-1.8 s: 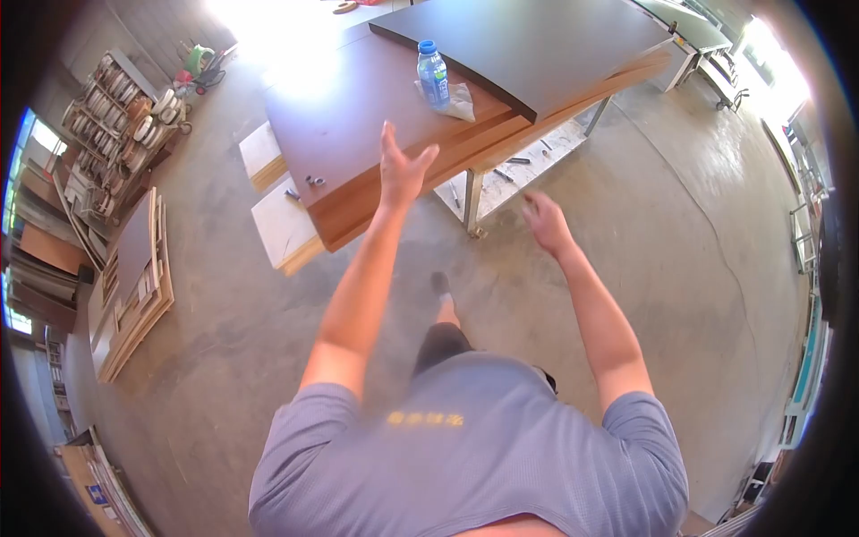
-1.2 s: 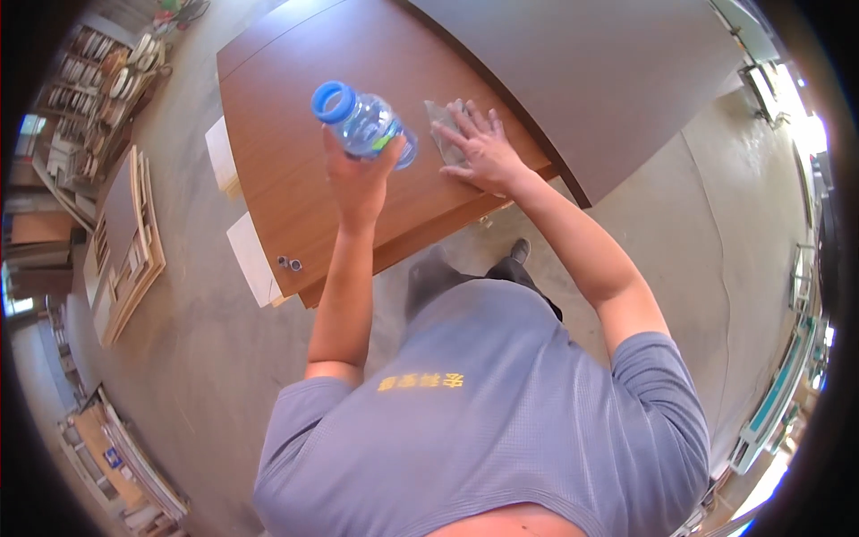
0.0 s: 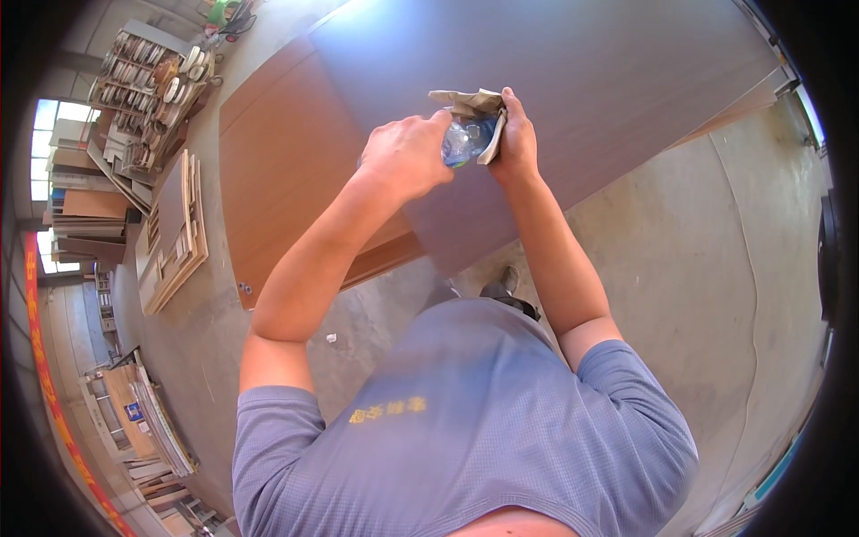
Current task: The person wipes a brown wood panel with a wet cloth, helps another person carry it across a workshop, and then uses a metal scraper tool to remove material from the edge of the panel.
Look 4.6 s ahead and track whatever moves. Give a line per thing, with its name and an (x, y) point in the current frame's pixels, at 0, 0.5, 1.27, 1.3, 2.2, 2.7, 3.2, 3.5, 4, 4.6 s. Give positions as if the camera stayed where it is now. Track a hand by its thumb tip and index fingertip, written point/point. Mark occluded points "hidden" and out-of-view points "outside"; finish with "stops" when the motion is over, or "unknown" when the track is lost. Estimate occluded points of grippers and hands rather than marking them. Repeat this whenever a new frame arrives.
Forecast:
clear plastic bottle with blue label: (466, 140) (451, 121) (267, 225) (273, 220) (264, 234) (267, 225) (269, 225) (265, 222) (273, 205) (279, 198)
grey wiping cloth: (482, 111) (500, 84) (626, 69) (663, 80) (366, 198) (366, 199) (377, 183) (384, 174) (465, 94) (320, 203)
left hand: (440, 170)/(438, 129) (454, 157)/(434, 104) (287, 216)/(266, 212) (289, 217)/(267, 213) (299, 233)/(273, 220) (302, 226)/(284, 222) (307, 228)/(290, 226) (302, 223)/(279, 224) (303, 215)/(275, 216) (298, 230)/(268, 218)
right hand: (508, 90)/(483, 94) (521, 71)/(484, 60) (599, 112)/(614, 87) (646, 91)/(665, 76) (394, 241)/(386, 183) (390, 245)/(387, 186) (313, 89)/(316, 62) (417, 218)/(398, 171) (496, 111)/(488, 85) (339, 161)/(329, 129)

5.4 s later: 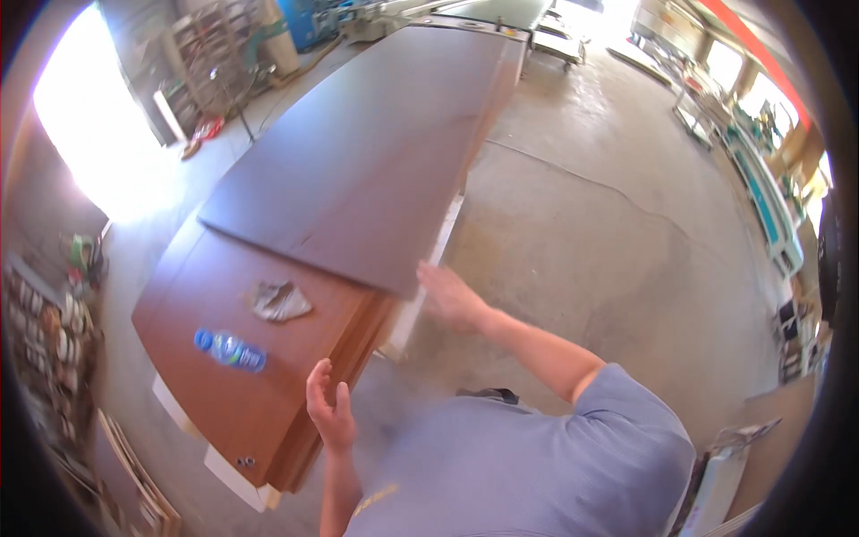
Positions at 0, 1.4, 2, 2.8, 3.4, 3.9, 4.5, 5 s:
flat metal scraper blade: hidden (402, 261) (584, 181) (588, 101) (536, 37) (514, 39) (511, 38) (500, 36)
left hand: (342, 386)/(325, 364) (412, 261)/(408, 254) (586, 178)/(585, 175) (498, 63)/(481, 55) (530, 47)/(526, 40) (462, 40)/(452, 38) stops
right hand: (424, 310)/(423, 272) (605, 370)/(604, 378) (582, 186)/(574, 191) (586, 95)/(584, 99) (532, 31)/(528, 34) (511, 39)/(507, 38) (510, 38)/(504, 38) (499, 36)/(493, 36)

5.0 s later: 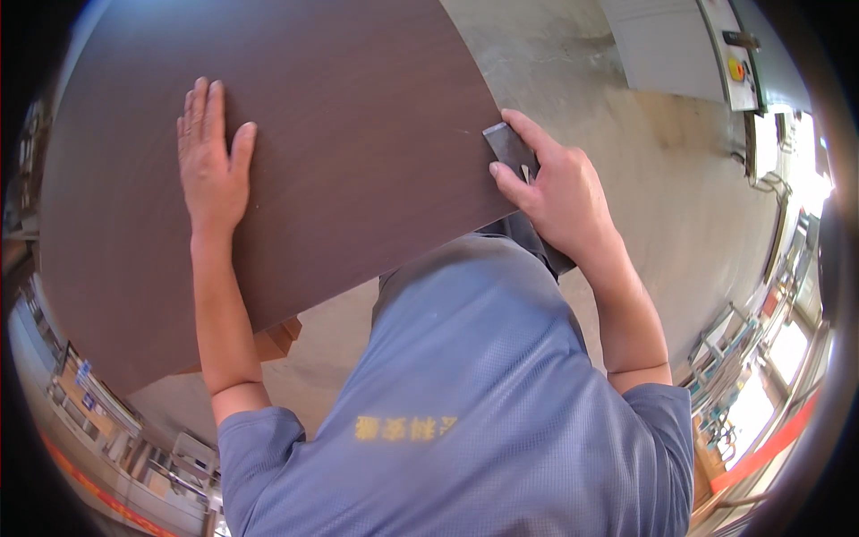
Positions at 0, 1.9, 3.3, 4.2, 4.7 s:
left hand: (247, 122)/(219, 82) (298, 413)/(301, 416) (269, 434)/(273, 430) (229, 451)/(232, 449) (224, 458)/(226, 457)
right hand: (503, 172)/(513, 121) (214, 220)/(185, 204) (199, 429)/(199, 426) (186, 431)/(185, 428) (182, 453)/(182, 451)

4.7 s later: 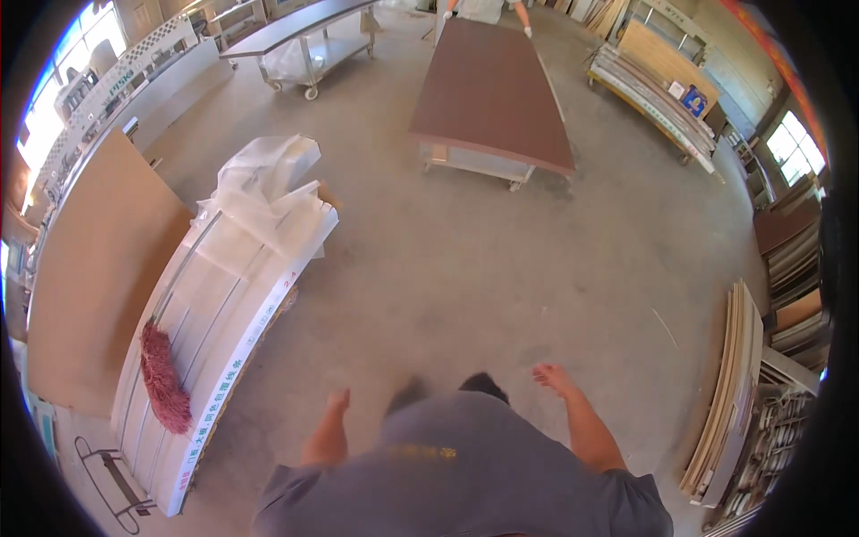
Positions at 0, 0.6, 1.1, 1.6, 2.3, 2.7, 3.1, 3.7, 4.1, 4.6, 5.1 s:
large brown wood panel: (490, 89) (484, 79) (482, 65) (452, 52) (406, 69) (400, 86) (380, 120) (341, 125) (323, 92) (292, 58) (283, 34)
left hand: (352, 391)/(348, 388) (404, 146)/(406, 163) (398, 149)/(405, 162) (367, 171)/(378, 183) (321, 240)/(335, 246) (341, 299)/(357, 300) (338, 372)/(353, 365) (315, 378)/(329, 369) (307, 318)/(320, 314) (291, 230)/(301, 230) (272, 152)/(280, 159)
right hand: (536, 362)/(531, 366) (570, 173)/(573, 187) (572, 175)/(571, 194) (559, 146)/(559, 164) (529, 159)/(531, 176) (545, 169)/(546, 184) (542, 202)/(542, 216) (525, 163)/(523, 180) (482, 113)/(489, 128) (422, 64)/(429, 77) (383, 44)/(390, 55)

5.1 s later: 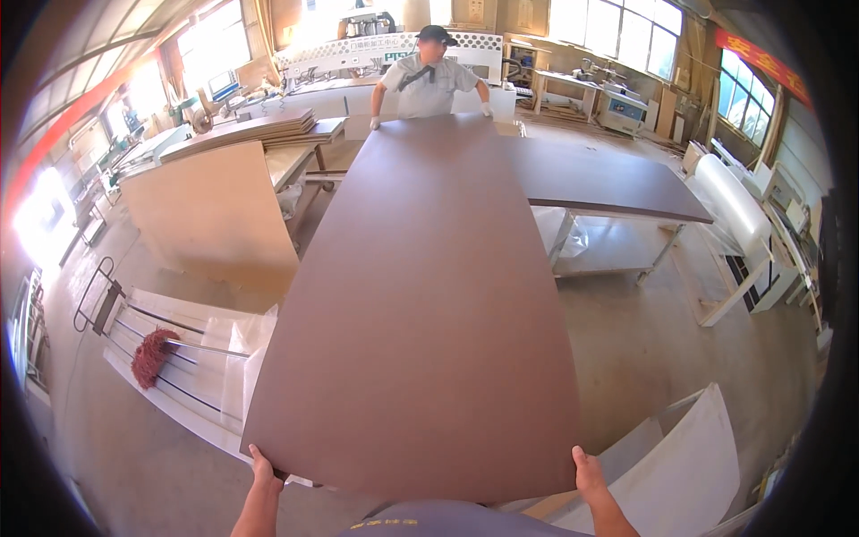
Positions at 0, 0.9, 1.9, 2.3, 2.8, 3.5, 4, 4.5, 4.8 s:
large brown wood panel: (421, 295) (476, 197) (456, 122) (456, 115) (457, 102) (446, 93) (447, 103) (449, 105) (437, 100)
left hand: (252, 444)/(274, 443) (354, 253)/(367, 263) (374, 146)/(381, 157) (377, 129)/(383, 137) (385, 111)/(388, 119) (390, 101)/(393, 107) (389, 98)/(390, 105) stops
right hand: (576, 448)/(569, 460) (596, 269)/(593, 286) (480, 159)/(484, 176) (455, 144)/(457, 159) (424, 128)/(420, 141) (405, 105)/(405, 119) unknown

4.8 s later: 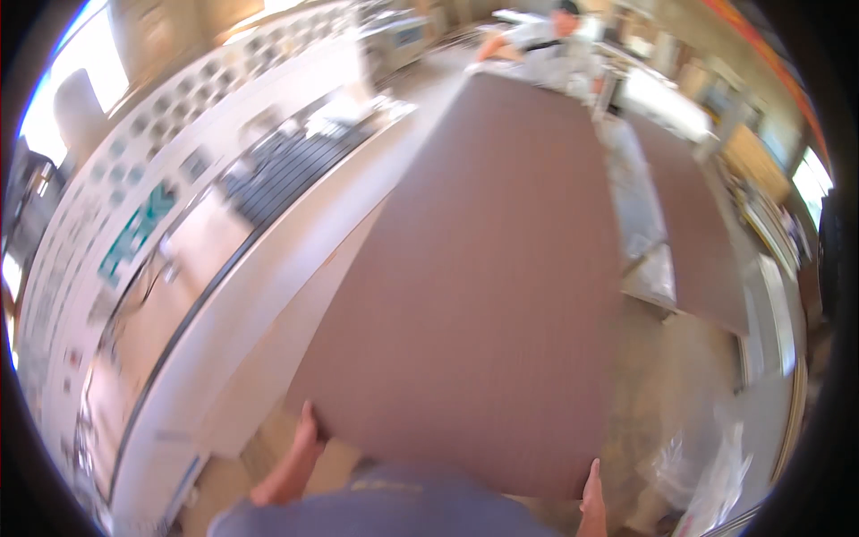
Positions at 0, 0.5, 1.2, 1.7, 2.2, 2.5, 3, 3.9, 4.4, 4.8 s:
large brown wood panel: (483, 275) (385, 354) (236, 450) (183, 496) (148, 507) (155, 509) (141, 513) (156, 503) (143, 489) (123, 483)
left hand: (307, 400)/(323, 400) (262, 398)/(273, 408) (165, 439)/(180, 443) (130, 473)/(143, 478) (113, 484)/(122, 485) (113, 492)/(121, 494) (111, 491)/(120, 494) (113, 494)/(107, 482) (114, 502)/(109, 494) (131, 532)/(138, 532)

